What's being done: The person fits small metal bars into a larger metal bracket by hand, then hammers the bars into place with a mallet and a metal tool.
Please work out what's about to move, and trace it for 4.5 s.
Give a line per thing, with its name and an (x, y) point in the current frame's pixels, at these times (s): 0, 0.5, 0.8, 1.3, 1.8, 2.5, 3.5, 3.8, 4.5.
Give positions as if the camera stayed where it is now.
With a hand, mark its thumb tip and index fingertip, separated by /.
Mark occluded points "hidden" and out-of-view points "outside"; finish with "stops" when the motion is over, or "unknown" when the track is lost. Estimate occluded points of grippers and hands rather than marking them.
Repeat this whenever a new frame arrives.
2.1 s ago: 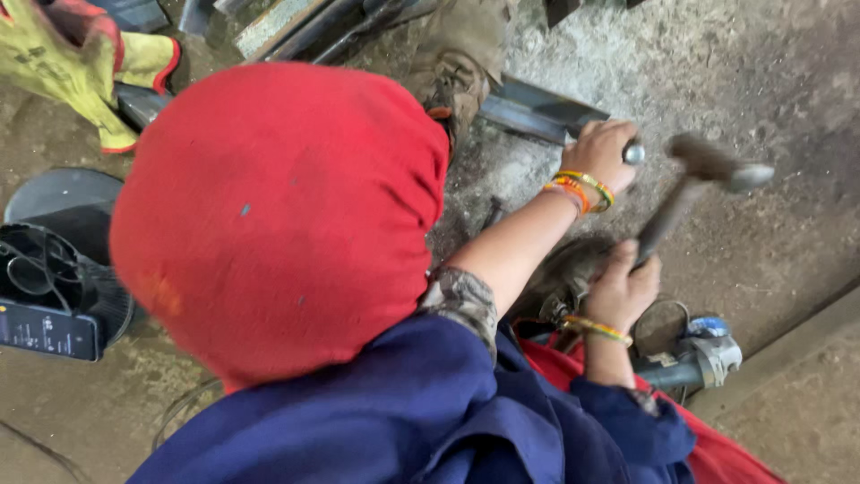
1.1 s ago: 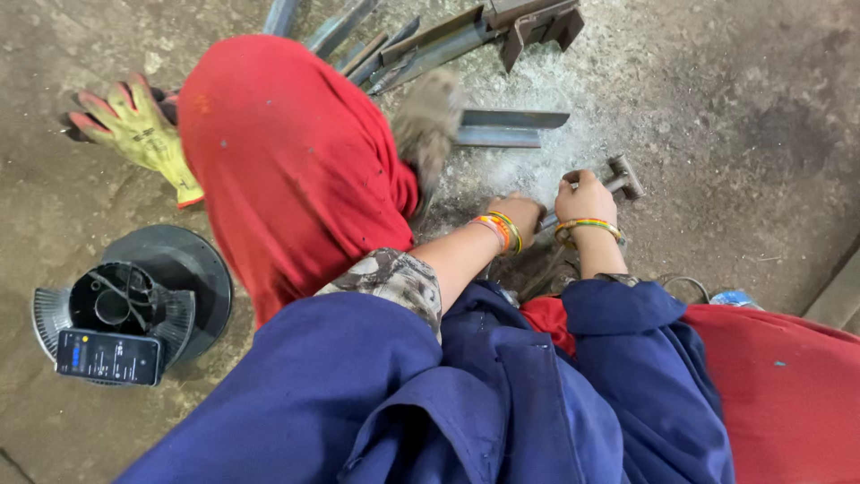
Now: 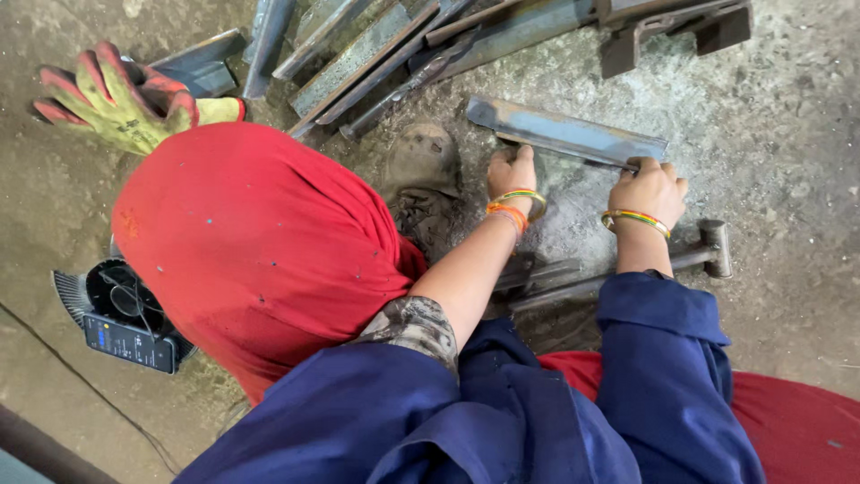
blue-gray angle iron piece: (567, 133) (567, 141) (571, 144) (545, 129) (344, 31) hidden (278, 26) stops
left hand: (528, 143)/(519, 151) (521, 143)/(520, 151) (525, 147)/(524, 154) (505, 128)/(502, 145) (328, 63)/(351, 77) outside outside outside unknown
right hand: (629, 175)/(634, 165) (630, 192)/(648, 181) (638, 185)/(630, 184) (606, 157)/(599, 160) (449, 156)/(454, 140) (657, 336)/(685, 275) (575, 348)/(605, 288) (591, 359)/(625, 314) (636, 408)/(677, 349)

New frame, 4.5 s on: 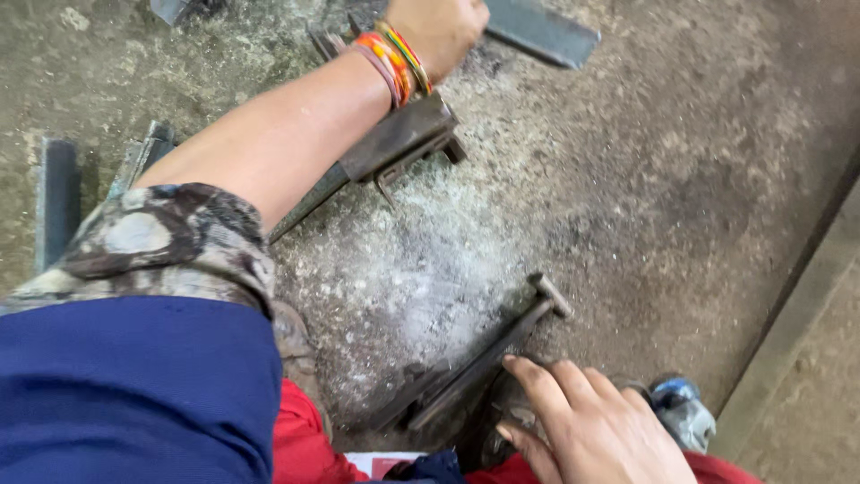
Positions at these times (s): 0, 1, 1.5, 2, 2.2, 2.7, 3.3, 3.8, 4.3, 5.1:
steel chisel: (407, 395) (407, 395) (396, 358) (308, 292) (283, 298) (354, 316) (387, 314) (419, 311) (398, 318) (432, 292)
blue-gray angle iron piece: hidden (391, 298) (381, 289) (381, 289) (381, 289) (381, 289) (371, 292) (363, 278) (369, 290) (403, 312)
right hand: (512, 435)/(520, 361) (546, 393)/(564, 328) unknown

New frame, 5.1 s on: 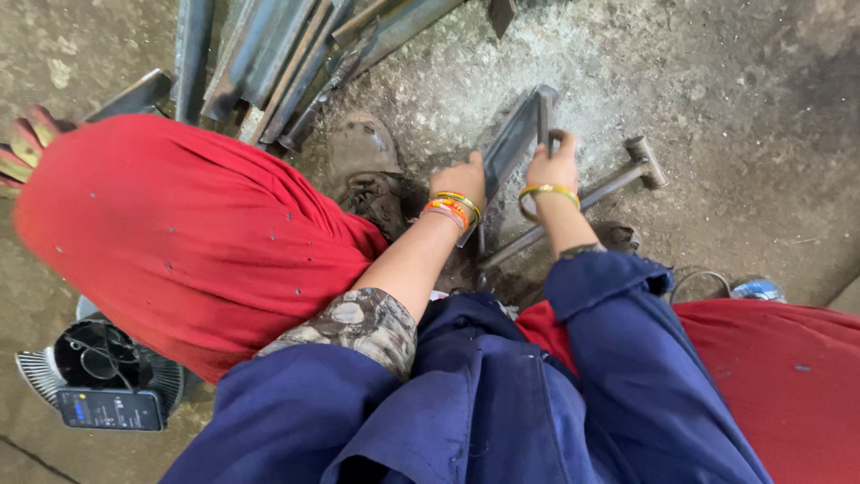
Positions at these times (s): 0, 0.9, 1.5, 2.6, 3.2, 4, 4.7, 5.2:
steel chisel: (546, 132) (527, 122) (538, 88) (533, 100) (528, 127) (523, 129) (523, 125) (539, 98)
blue-gray angle iron piece: (505, 155) (499, 130) (498, 129) (494, 135) (495, 136) (492, 137) (491, 134) (500, 132)
right hand: (540, 149)/(552, 138) (520, 139)/(537, 130) (528, 117)/(547, 114) (526, 126)/(540, 121) (523, 146)/(541, 138) (517, 150)/(536, 142) (519, 140)/(536, 136) (530, 125)/(548, 123)

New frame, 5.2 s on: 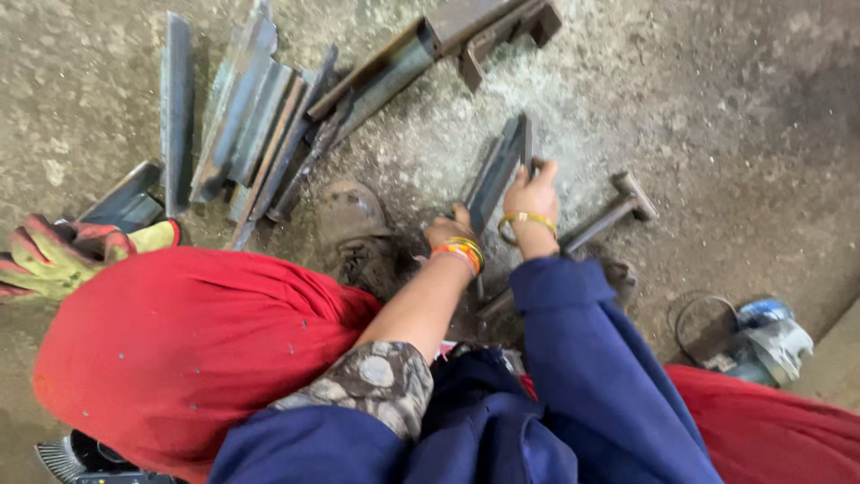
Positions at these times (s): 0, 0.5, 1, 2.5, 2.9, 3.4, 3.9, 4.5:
steel chisel: (528, 152) (529, 177) (522, 179) (522, 181) (518, 185) (524, 153) (518, 181) (532, 151)
right hand: (521, 179)/(538, 174) (523, 195)/(540, 188) (516, 203)/(533, 195) (520, 200)/(537, 194) (513, 211)/(531, 200) (517, 183)/(533, 175) (515, 195)/(532, 186) (525, 173)/(542, 168)

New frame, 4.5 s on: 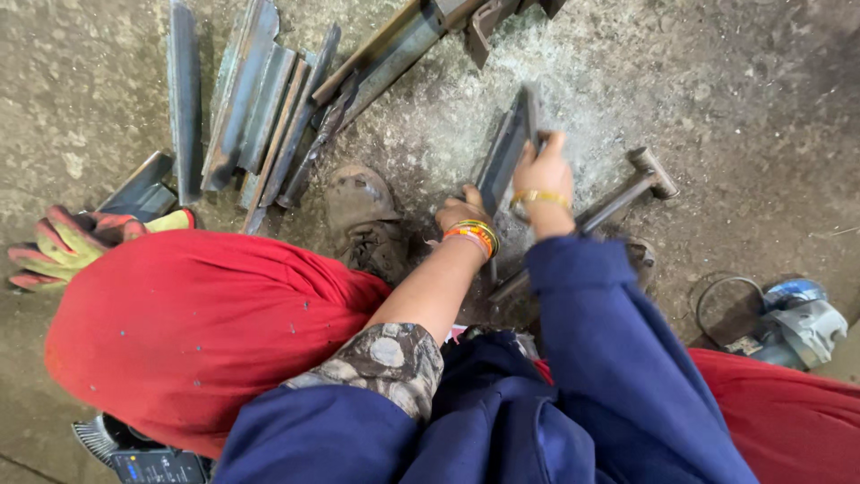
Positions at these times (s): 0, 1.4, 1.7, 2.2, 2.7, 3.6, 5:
steel chisel: (533, 125) (536, 128) (528, 147) (554, 168) (536, 114) (623, 103) (531, 129)
blue-gray angle iron piece: (500, 161) (498, 158) (496, 159) (494, 154) (494, 145) (481, 134) (496, 117)
left hand: (479, 231)/(466, 189) (482, 225)/(467, 184) (480, 231)/(466, 190) (481, 189)/(467, 175) (489, 187)/(464, 156) (466, 137)/(459, 118) (489, 147)/(472, 115)
right hand: (527, 149)/(544, 142) (535, 150)/(553, 143) (528, 164)/(546, 156) (552, 171)/(552, 181) (527, 152)/(547, 133) (610, 125)/(614, 123) (517, 162)/(543, 160)

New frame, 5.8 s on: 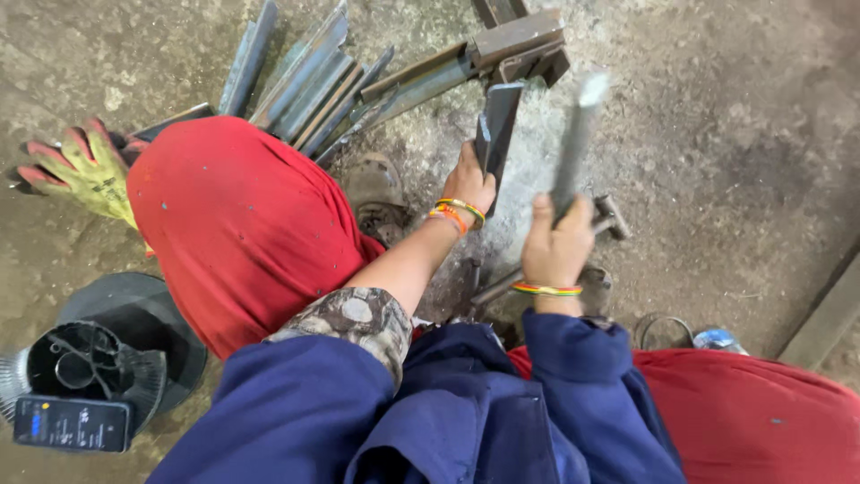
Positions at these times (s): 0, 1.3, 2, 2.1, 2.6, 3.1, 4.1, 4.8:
steel chisel: (575, 152) (564, 156) (625, 153) (591, 147) (544, 162) (532, 172) (555, 169) (572, 164)
blue-gray angle iron piece: (493, 148) (510, 160) (492, 150) (503, 156) (509, 165) (515, 171) (523, 177) (504, 166)
left hand: (488, 170)/(477, 140) (497, 188)/(489, 159) (482, 173)/(471, 139) (487, 179)/(480, 144) (493, 196)/(487, 162) (498, 202)/(488, 167) (507, 208)/(501, 169) (487, 172)/(500, 145)
right hand: (541, 197)/(564, 195) (542, 195)/(555, 208) (550, 189)/(562, 194) (539, 185)/(554, 191) (528, 201)/(549, 208) (521, 208)/(527, 218) (538, 201)/(544, 213) (537, 203)/(536, 210)

